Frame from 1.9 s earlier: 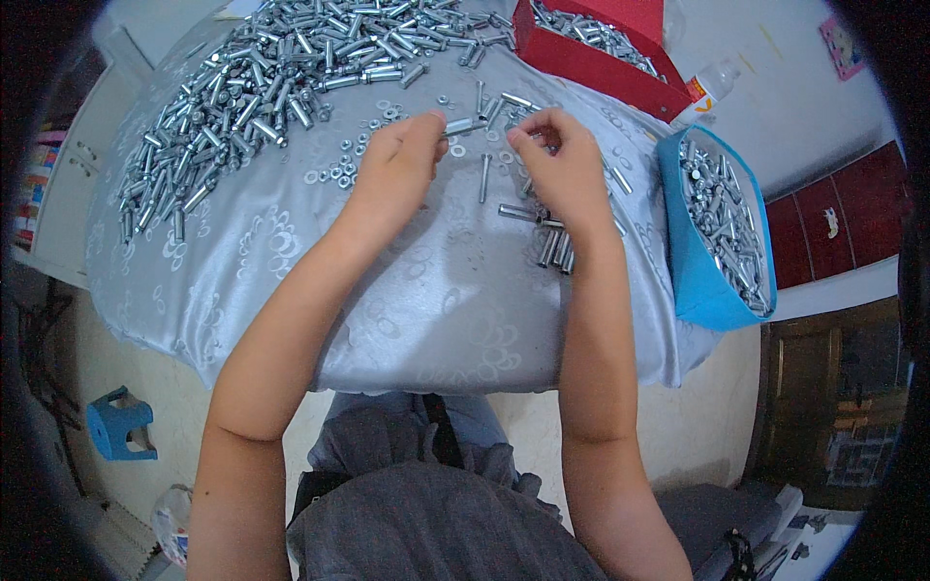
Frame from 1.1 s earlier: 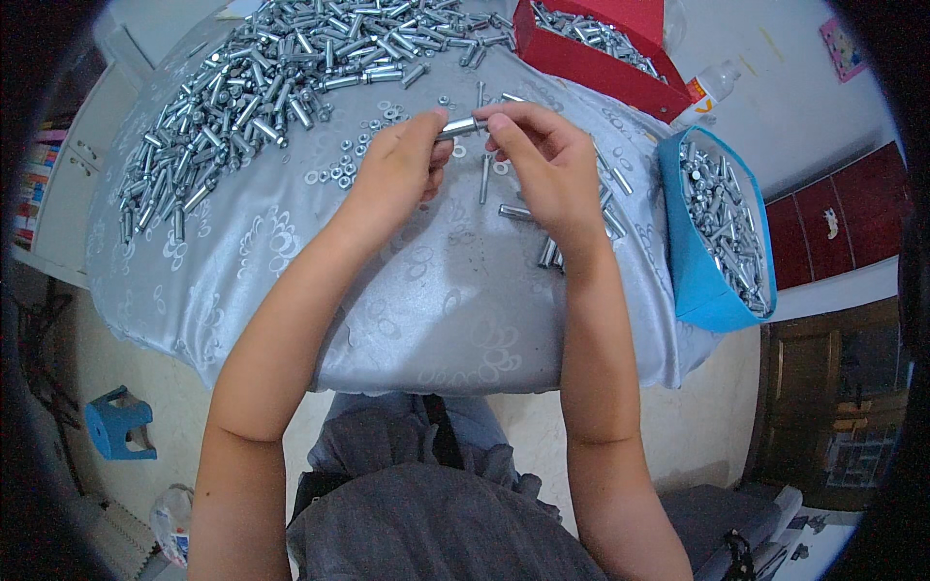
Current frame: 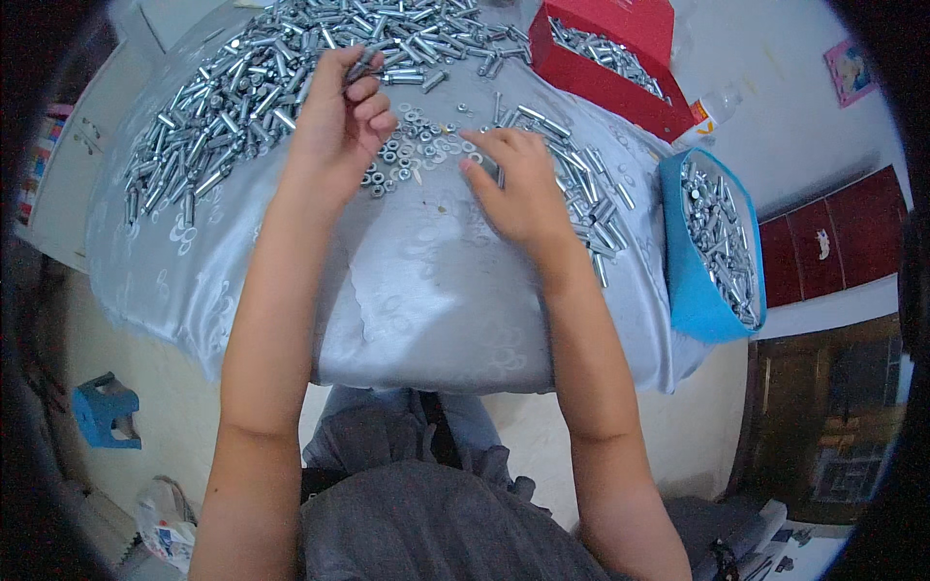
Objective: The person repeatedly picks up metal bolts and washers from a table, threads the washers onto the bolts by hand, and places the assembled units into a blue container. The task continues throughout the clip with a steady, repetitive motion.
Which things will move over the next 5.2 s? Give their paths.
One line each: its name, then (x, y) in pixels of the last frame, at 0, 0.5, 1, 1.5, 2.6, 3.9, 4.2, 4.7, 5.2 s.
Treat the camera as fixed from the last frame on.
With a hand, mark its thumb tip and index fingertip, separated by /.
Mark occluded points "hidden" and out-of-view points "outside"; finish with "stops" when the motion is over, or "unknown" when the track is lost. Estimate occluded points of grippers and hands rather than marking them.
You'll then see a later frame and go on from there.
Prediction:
steel bolt with sleeve: (360, 67) (419, 84) (452, 130) (445, 134) (434, 117) (457, 137) (466, 138) (451, 129) (461, 139)
small lock washer: hidden (451, 159) (472, 128) (464, 130) hidden hidden hidden hidden hidden
left hand: (359, 48)/(379, 60) (412, 72)/(428, 89) (456, 112)/(454, 131) (454, 111)/(451, 132) (444, 96)/(446, 112) (466, 116)/(461, 136) (473, 114)/(473, 145) (452, 87)/(442, 147) (457, 104)/(444, 156)
right hand: (472, 166)/(471, 137) (462, 167)/(461, 149) (481, 133)/(474, 128) (478, 131)/(476, 124) (489, 151)/(491, 136) (489, 131)/(477, 121) (490, 133)/(477, 127) (479, 141)/(475, 132) (479, 158)/(486, 132)

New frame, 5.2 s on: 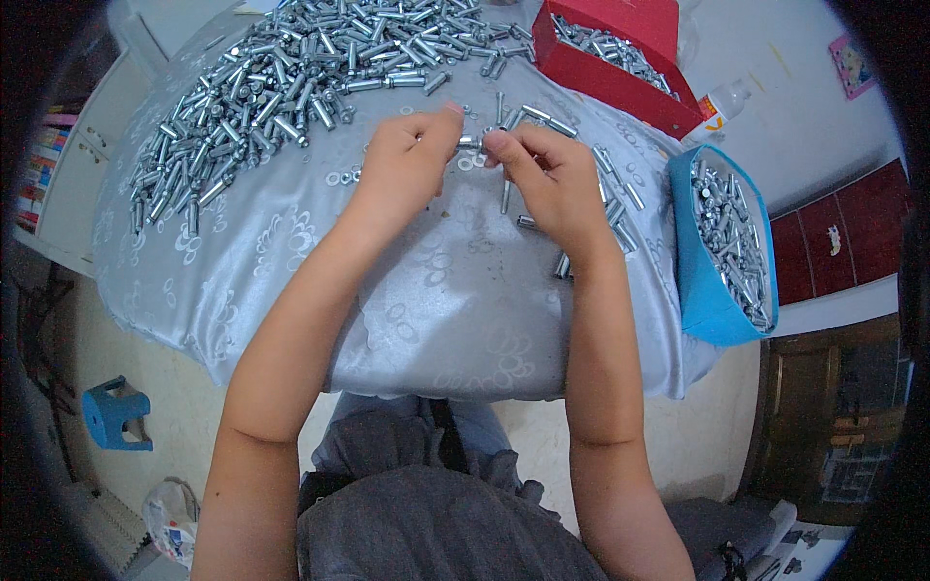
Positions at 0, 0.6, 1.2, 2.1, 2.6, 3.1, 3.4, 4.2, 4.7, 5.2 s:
steel bolt with sleeve: (465, 142) (468, 147) (472, 148) (459, 151) (467, 134) (476, 117) (510, 283) hidden hidden hidden
steel bolt: (506, 196) (506, 196) (506, 196) (506, 196) (506, 196) (506, 196) (506, 196) (507, 193) (468, 133) (468, 128)
metal sleeve: hidden hidden hidden hidden hidden hidden hidden (551, 175) (536, 140) (499, 140)
left hand: (459, 107)/(448, 160) (466, 111)/(453, 166) (469, 111)/(455, 169) (469, 115)/(451, 169) (470, 112)/(452, 166) (467, 116)/(448, 162) (499, 237)/(483, 258) (511, 207)/(512, 177) (471, 155)/(472, 130) (461, 116)/(457, 109)
right hand: (484, 162)/(491, 135) (487, 166)/(493, 143) (479, 161)/(492, 157) (471, 155)/(488, 187) (463, 157)/(487, 187) (579, 98)/(570, 148) (639, 106)/(632, 141) (548, 182)/(561, 177) (543, 130)/(537, 121) (516, 139)/(509, 132)

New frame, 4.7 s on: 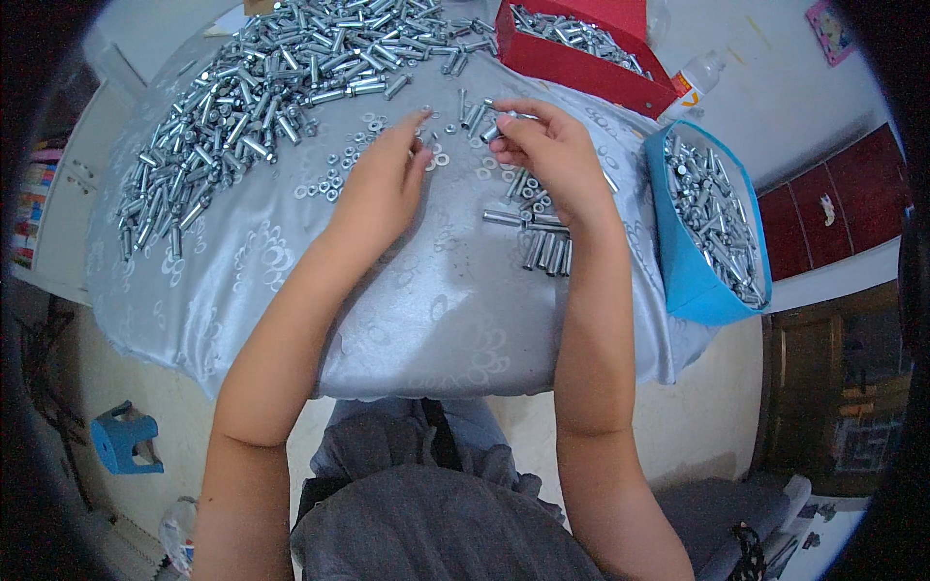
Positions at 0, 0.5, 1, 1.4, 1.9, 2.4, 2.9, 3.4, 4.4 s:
steel bolt: (424, 134) (421, 128) (426, 127) (436, 126) (429, 135) (404, 133) (420, 133) (427, 133) (378, 88)
metal sleeve: (493, 132) (453, 136) (454, 132) (468, 121) hidden hidden hidden hidden hidden
flat washer: (482, 174) (482, 174) (482, 174) (482, 174) (482, 174) (487, 169) (477, 136) (439, 127) hidden
left hand: (428, 155)/(428, 130) (412, 118)/(410, 111) (410, 113)/(420, 122) (424, 118)/(440, 145) (436, 124)/(440, 148) (413, 125)/(422, 141) (413, 127)/(422, 143) (416, 124)/(419, 142) (376, 89)/(393, 109)
right hand: (497, 121)/(493, 113) (469, 133)/(464, 127) (463, 132)/(460, 125) (455, 123)/(457, 108) (470, 125)/(471, 117) (497, 173)/(499, 158) (479, 134)/(483, 137) (443, 125)/(440, 133) (432, 165)/(428, 137)

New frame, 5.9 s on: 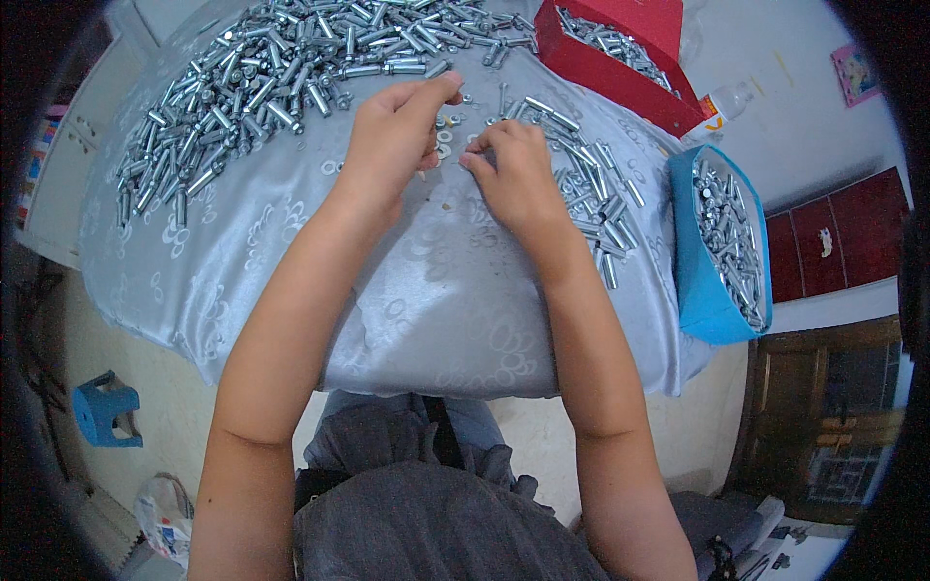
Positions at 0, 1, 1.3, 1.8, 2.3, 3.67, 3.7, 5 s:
steel bolt: (453, 96) (478, 114) (477, 111) (476, 118) (434, 83) (451, 118) (451, 118) (470, 120)
small lock washer: (465, 157) (489, 114) (486, 111) (482, 120) hidden hidden hidden hidden
hex nut: hidden hidden hidden hidden (431, 138) (475, 115) (476, 115) (494, 120)
left hand: (456, 80)/(457, 108) (474, 100)/(475, 128) (472, 101)/(473, 127) (467, 99)/(460, 120) (429, 70)/(433, 93) (456, 92)/(448, 115) (457, 90)/(449, 113) (463, 86)/(465, 108)
right hand: (470, 159)/(476, 149) (497, 111)/(487, 113) (494, 112)/(490, 110) (473, 135)/(476, 111) (443, 170)/(446, 139) (482, 133)/(481, 108) (484, 133)/(482, 108) (497, 128)/(499, 136)

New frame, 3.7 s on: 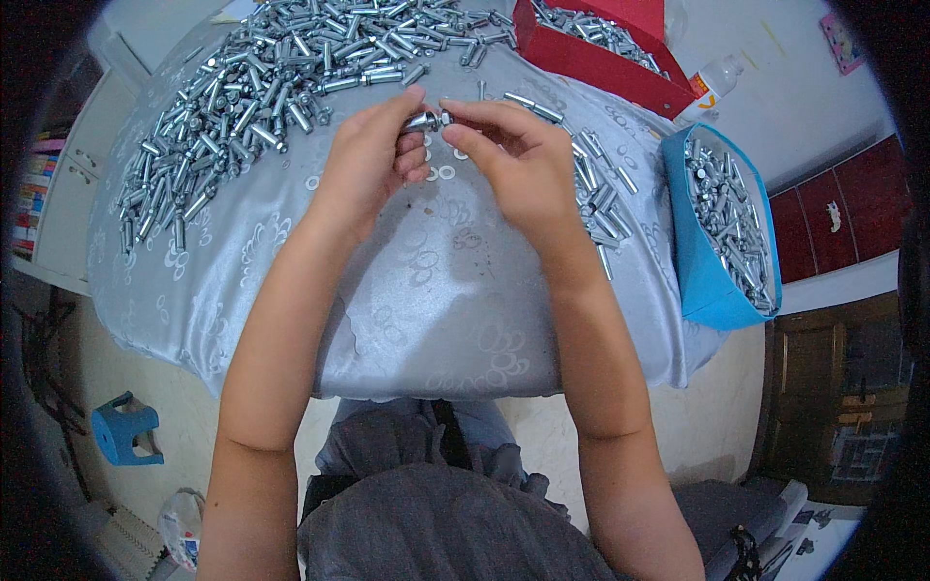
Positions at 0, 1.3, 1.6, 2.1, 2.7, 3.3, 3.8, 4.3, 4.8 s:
steel bolt: (420, 123) (438, 123) (434, 127) (443, 132) (444, 133) (445, 133) (444, 134) (459, 164) hidden
hex nut: (445, 118) (463, 121) (460, 124) (459, 134) (461, 134) (463, 134) hidden hidden hidden
left hand: (423, 95)/(418, 118) (427, 90)/(433, 111) (428, 93)/(433, 113) (439, 95)/(438, 119) unknown
right hand: (453, 135)/(450, 110) (465, 128)/(471, 136) (463, 136)/(464, 121) (460, 136)/(463, 135) (464, 146)/(479, 124) (467, 156)/(480, 126) (459, 132)/(466, 154) (591, 79)/(570, 107) (624, 87)/(608, 102)

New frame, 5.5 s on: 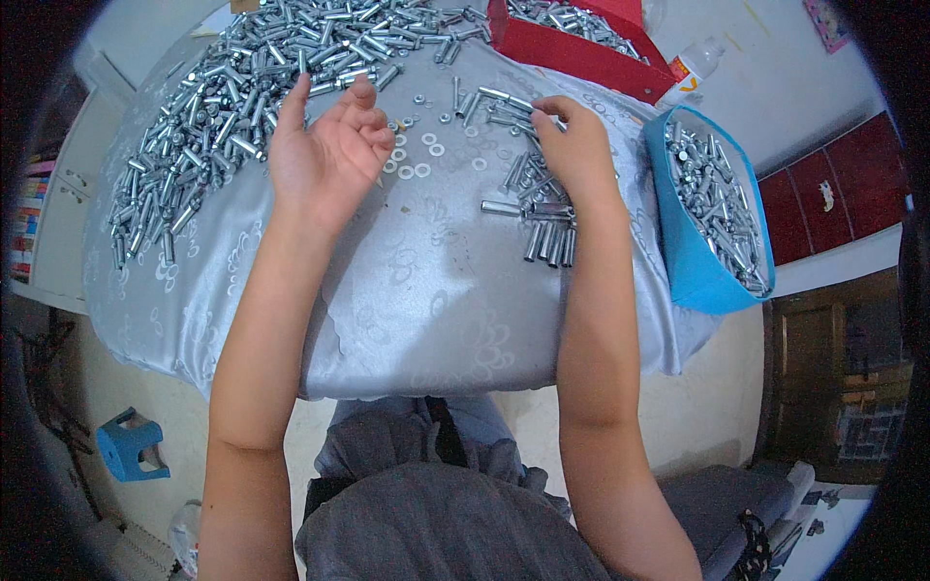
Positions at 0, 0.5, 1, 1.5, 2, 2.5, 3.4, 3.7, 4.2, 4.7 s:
steel bolt: hidden hidden (533, 92) (516, 83) (443, 121) (444, 127) (413, 114) (409, 115) (415, 125) (426, 111)
metal sleeve: (472, 106) (472, 106) (468, 104) (456, 105) (428, 140) (435, 133) hidden hidden hidden hidden
flat washer: (480, 164) (480, 164) (480, 164) (480, 164) (480, 164) (480, 164) (478, 164) (458, 143) (434, 126) (437, 107)
left hand: (308, 78)/(366, 81) (409, 103)/(399, 92) (465, 116)/(448, 104) (459, 117)/(441, 107) (440, 147)/(423, 129) (445, 147)/(430, 127) (416, 103)/(401, 80) (398, 99)/(396, 100) (408, 105)/(407, 112) (411, 101)/(416, 119)
right hand: (540, 113)/(541, 107) (506, 137)/(502, 121) (520, 98)/(523, 88) (542, 72)/(542, 60) (465, 125)/(459, 98) (482, 105)/(485, 82) (489, 169)/(492, 156) (466, 153)/(468, 145) (441, 137)/(446, 122) (458, 116)/(455, 102)

